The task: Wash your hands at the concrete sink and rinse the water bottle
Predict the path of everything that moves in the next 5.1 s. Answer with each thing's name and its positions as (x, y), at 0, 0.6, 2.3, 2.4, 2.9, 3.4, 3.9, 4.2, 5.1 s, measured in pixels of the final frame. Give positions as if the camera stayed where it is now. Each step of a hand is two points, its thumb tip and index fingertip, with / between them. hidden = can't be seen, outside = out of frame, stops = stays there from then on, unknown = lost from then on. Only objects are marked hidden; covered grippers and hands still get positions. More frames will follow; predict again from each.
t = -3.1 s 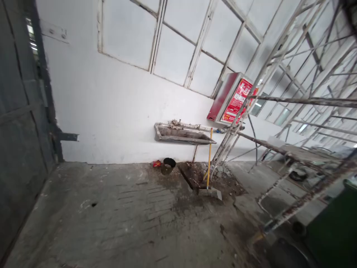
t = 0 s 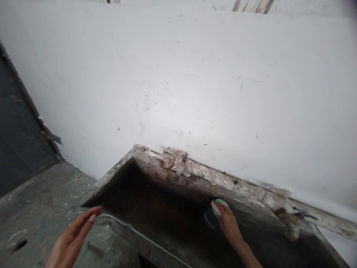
right hand: (220, 214)/(216, 203) (177, 156)/(182, 152) (170, 190)/(165, 186) (169, 192)/(166, 187) (167, 188)/(165, 184) (169, 185)/(169, 188) (169, 183)/(168, 185) (169, 180)/(168, 185) (168, 188)/(169, 194)

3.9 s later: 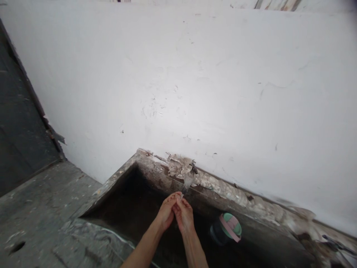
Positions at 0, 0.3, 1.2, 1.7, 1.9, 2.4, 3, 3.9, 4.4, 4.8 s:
left hand: (178, 198)/(179, 194) (177, 195)/(185, 199) (162, 185)/(175, 182) (169, 183)/(180, 180) (159, 181)/(171, 177) (164, 181)/(177, 178) (160, 180)/(174, 177) (163, 187)/(174, 183) (173, 192)/(180, 191) (187, 200)/(188, 194)
right hand: (178, 198)/(176, 199) (177, 194)/(176, 199) (176, 203)/(177, 209) (176, 199)/(175, 205) (179, 200)/(178, 207) (173, 202)/(174, 208) (176, 202)/(178, 206) (176, 195)/(177, 194) (180, 196)/(178, 193) (185, 199)/(179, 198)

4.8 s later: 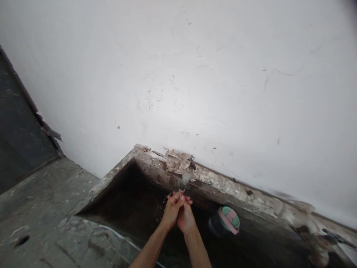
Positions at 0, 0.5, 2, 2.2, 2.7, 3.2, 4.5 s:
clear water bottle with green lid and pink handle: (224, 223) (224, 223) (224, 223) (224, 223) (224, 223) (224, 223) (189, 216)
left hand: (185, 197)/(185, 191) (174, 188)/(176, 194) (166, 187)/(177, 188) (168, 188)/(177, 187) (169, 187)/(174, 184) (177, 192)/(179, 195) (190, 233)/(187, 197)
right hand: (182, 196)/(177, 194) (175, 198)/(178, 188) (173, 200)/(174, 191) (171, 198)/(172, 189) (180, 193)/(175, 190) (173, 208)/(170, 199) (200, 205)/(196, 203)

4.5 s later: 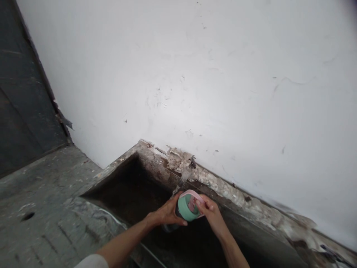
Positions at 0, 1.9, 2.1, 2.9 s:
clear water bottle with green lid and pink handle: (184, 210) (162, 203) (164, 203) (165, 195)
left hand: (183, 226)/(184, 193) (163, 189)/(166, 188) unknown
right hand: (196, 201)/(192, 200) (168, 194)/(169, 183) (168, 194)/(177, 187) (165, 190)/(171, 180)

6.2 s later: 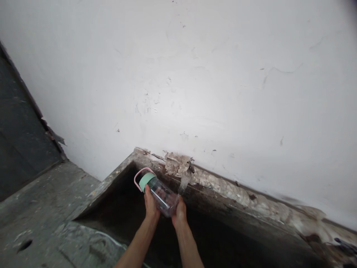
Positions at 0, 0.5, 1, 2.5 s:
right hand: (179, 192)/(172, 194) (176, 206)/(174, 197) (178, 206)/(175, 199) (182, 195)/(173, 190)

